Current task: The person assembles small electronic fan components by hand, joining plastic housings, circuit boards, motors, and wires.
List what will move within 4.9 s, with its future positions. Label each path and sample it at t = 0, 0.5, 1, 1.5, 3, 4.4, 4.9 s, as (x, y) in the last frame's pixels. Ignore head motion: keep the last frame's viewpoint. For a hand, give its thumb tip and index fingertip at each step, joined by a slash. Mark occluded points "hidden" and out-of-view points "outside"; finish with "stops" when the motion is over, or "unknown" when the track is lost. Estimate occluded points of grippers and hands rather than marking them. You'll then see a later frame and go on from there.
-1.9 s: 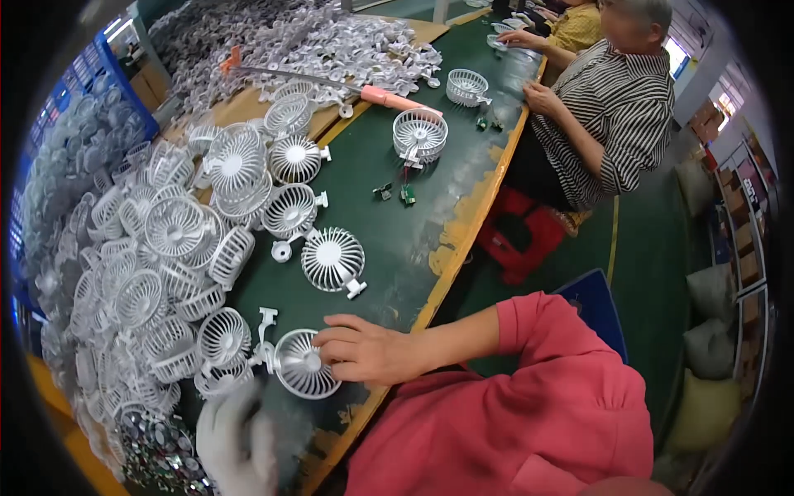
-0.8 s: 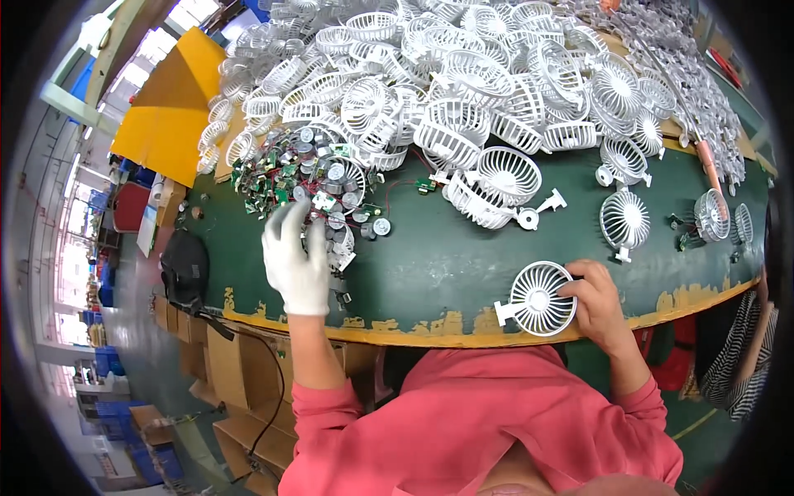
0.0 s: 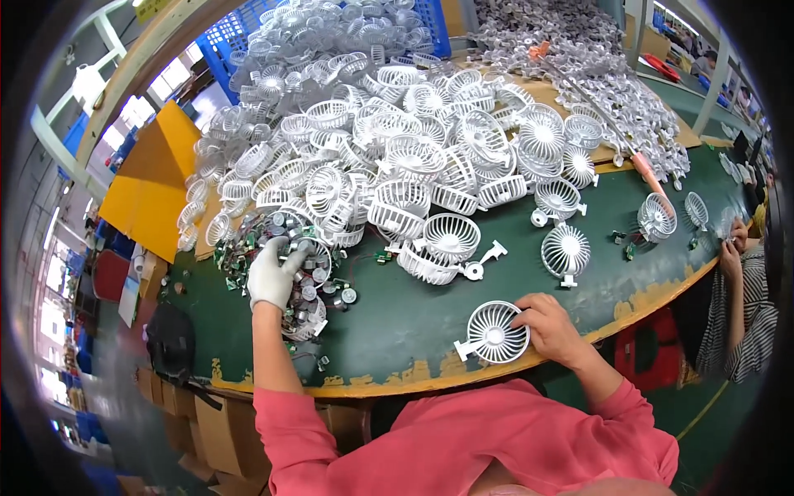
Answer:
bunch of wired motors and circuit boards: (283, 242) (244, 255) (266, 247) (263, 253) (278, 240) (196, 172) (429, 141)
left hand: (298, 255)/(283, 243) (204, 216)/(212, 210) (232, 217)/(239, 211) (235, 223)/(247, 217) (258, 238)/(253, 223) (141, 130)/(151, 117) (367, 46)/(390, 36)

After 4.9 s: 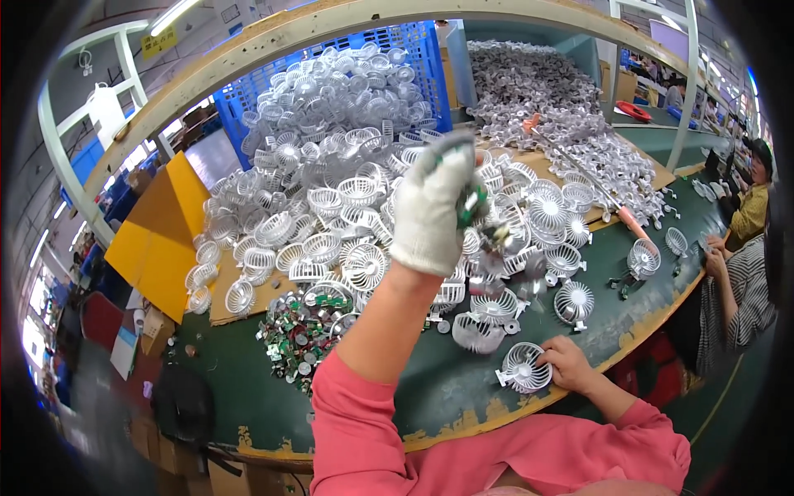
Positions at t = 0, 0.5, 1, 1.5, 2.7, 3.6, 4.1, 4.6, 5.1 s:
white fan grille housing: (526, 368) (525, 359) (526, 357) (526, 357) (553, 321) (536, 379) (530, 382) stops
white fan grille housing: (478, 332) (461, 352) stops
bunch of wired motors and circuit boards: (490, 229) (413, 344) stops
motor wired to green circuit board: hidden (550, 338) (580, 271) (495, 385) (470, 393) hidden hidden hidden hidden
left hand: (457, 151)/(464, 139) (395, 235)/(379, 221) (514, 346)/(512, 317) (509, 320)/(521, 322) (472, 388)/(478, 389) (534, 400)/(522, 364) (514, 402)/(512, 387) (507, 409)/(508, 393) (508, 406)/(508, 390)
right hand: (547, 365)/(540, 365) (553, 357)/(543, 351) (567, 291)/(562, 285) (498, 406)/(486, 405) (585, 321)/(566, 309) (528, 404)/(526, 385) (532, 391)/(530, 381) (526, 398)/(523, 385) (524, 404)/(523, 383)

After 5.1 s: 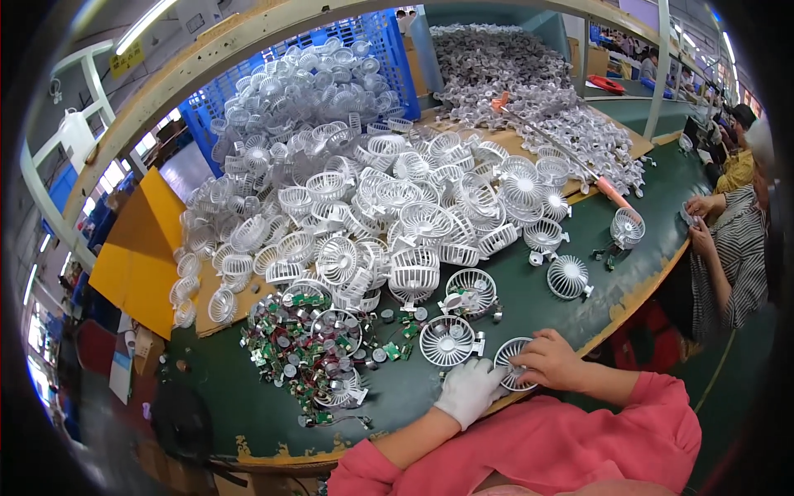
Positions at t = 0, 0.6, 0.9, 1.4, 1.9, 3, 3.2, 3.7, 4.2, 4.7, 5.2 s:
white fan grille housing: (519, 365) (619, 280) (612, 249) (610, 259) stops
white fan grille housing: (567, 277) (567, 277) (567, 277) (572, 272) (569, 292) (542, 350) (533, 348) (538, 348) (522, 359) (536, 360) (522, 353)
motor wired to green circuit board: hidden (591, 303) (597, 276) hidden hidden (577, 279) stops
motor wired to green circuit board: hidden hidden hidden hidden hidden hidden hidden (504, 309) (411, 281) (506, 374) hidden
white plastic bracket arm: hidden hidden hidden hidden (449, 279) (390, 311) hidden hidden hidden hidden hidden
left hand: (502, 391)/(500, 375) (512, 377)/(511, 358) (483, 353)/(482, 342) (497, 326)/(499, 313) (446, 289)/(439, 287) (385, 327)/(371, 313) (461, 345)/(460, 321) (470, 329)/(471, 317) (384, 286)/(371, 268) (508, 380)/(493, 352) (504, 389)/(500, 352)
right hand: (518, 387)/(514, 367) (623, 305)/(621, 288) (614, 264)/(613, 246) (559, 296)/(569, 249) (583, 286)/(564, 273) (535, 330)/(529, 325) (530, 334)/(523, 319) (554, 353)/(543, 344) (510, 392)/(507, 373) (515, 405)/(507, 370) (520, 368)/(515, 354)

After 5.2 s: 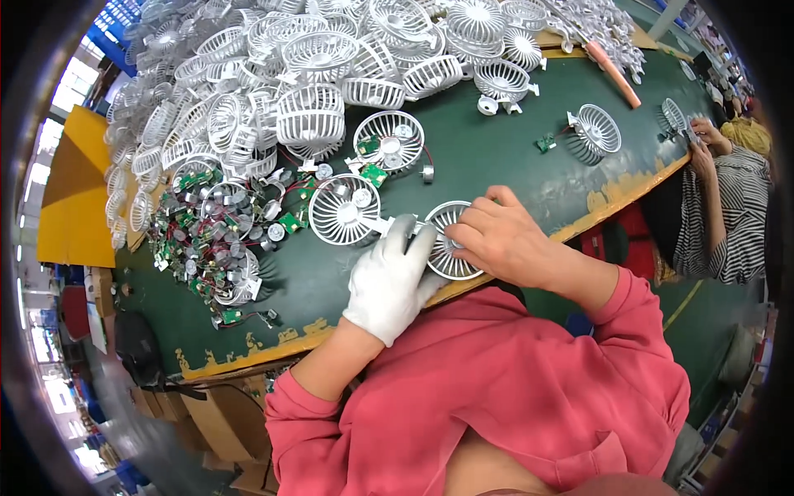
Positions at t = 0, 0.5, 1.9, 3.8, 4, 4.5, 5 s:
white fan grille housing: (457, 239) (454, 246) (618, 109) (620, 88) stops
white fan grille housing: (501, 81) (501, 81) (501, 81) (510, 91) (499, 193) (459, 245) (469, 242)
motor wired to green circuit board: hidden hidden (570, 142) (580, 95) stops
motor wired to green circuit board: hidden hidden hidden (217, 115) (294, 100) (279, 61) (449, 28)
motor wired to green circuit board: hidden hidden hidden hidden hidden (379, 154) (505, 144)
left hand: (438, 280)/(432, 229) (431, 281)/(429, 261) (390, 191)/(416, 165) (229, 120)/(233, 96) (281, 112)/(277, 86) (277, 74)/(270, 37) (451, 36)/(440, 11)
right hand: (461, 254)/(454, 234) (461, 264)/(463, 248) (585, 143)/(590, 108) (519, 126)/(522, 117) (497, 239)/(503, 228) (447, 292)/(448, 273) (463, 199)/(472, 136)

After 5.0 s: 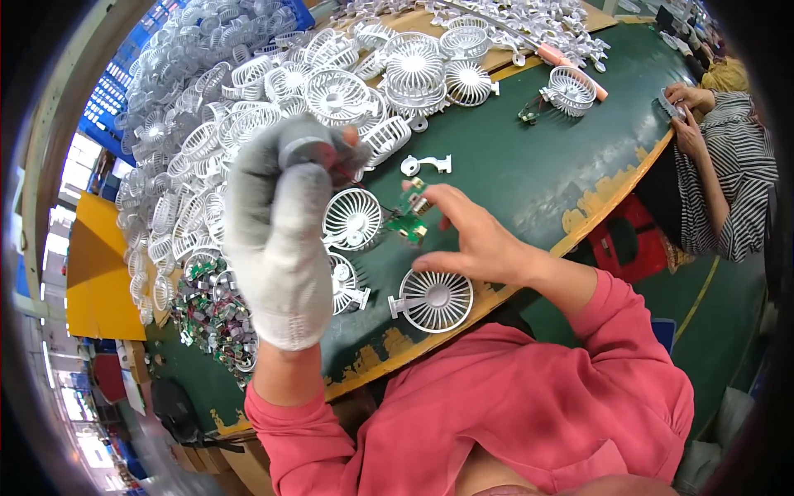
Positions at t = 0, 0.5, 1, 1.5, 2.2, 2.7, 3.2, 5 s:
white fan grille housing: (435, 298) (435, 298) (435, 298) (435, 298) (435, 298) (427, 290) (436, 292) (584, 119)
motor wired to green circuit board: (310, 151) (347, 192) (335, 195) (323, 198) (312, 265) (414, 321) hidden (529, 126)
motor wired to green circuit board: (407, 223) (424, 205) (429, 203) (420, 203) (374, 183) (377, 208) (377, 208) (366, 215)
left hand: (301, 172)/(308, 128) (339, 188)/(348, 181) (324, 193)/(337, 186) (312, 198)/(322, 188) (302, 265)/(312, 243) (421, 322)/(395, 275) (421, 330)/(415, 307) (442, 244)/(430, 222)
right hand: (415, 261)/(411, 201) (419, 214)/(410, 196) (423, 203)/(417, 201) (416, 218)/(414, 215) (396, 210)/(389, 194) (426, 332)/(409, 307) (445, 305)/(438, 291) (518, 47)/(524, 33)

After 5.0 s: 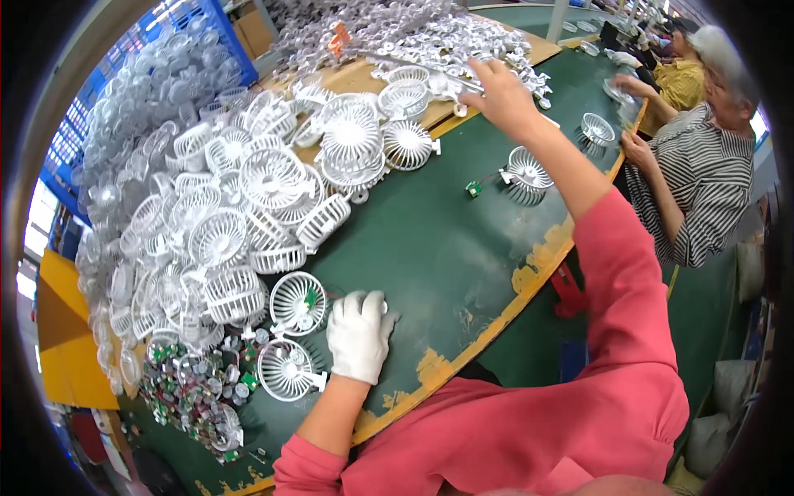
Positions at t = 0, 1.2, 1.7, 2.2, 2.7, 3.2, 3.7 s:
white fan grille housing: hidden (416, 300) (396, 350) (400, 351) (392, 354) (396, 353) (398, 357)
motor wired to green circuit board: (315, 299) (304, 412) (365, 388) hidden hidden hidden hidden
left hand: (394, 317)/(380, 299) (331, 427)/(295, 395) (374, 387)/(354, 353) (411, 379)/(371, 325) (376, 387)/(374, 371) (384, 388)/(380, 369) (381, 389)/(382, 371)
right hand: (458, 105)/(465, 88) (429, 291)/(423, 247) (400, 373)/(379, 346) (400, 345)/(402, 334) (396, 364)/(401, 353) (405, 359)/(407, 354) (408, 366)/(413, 354)

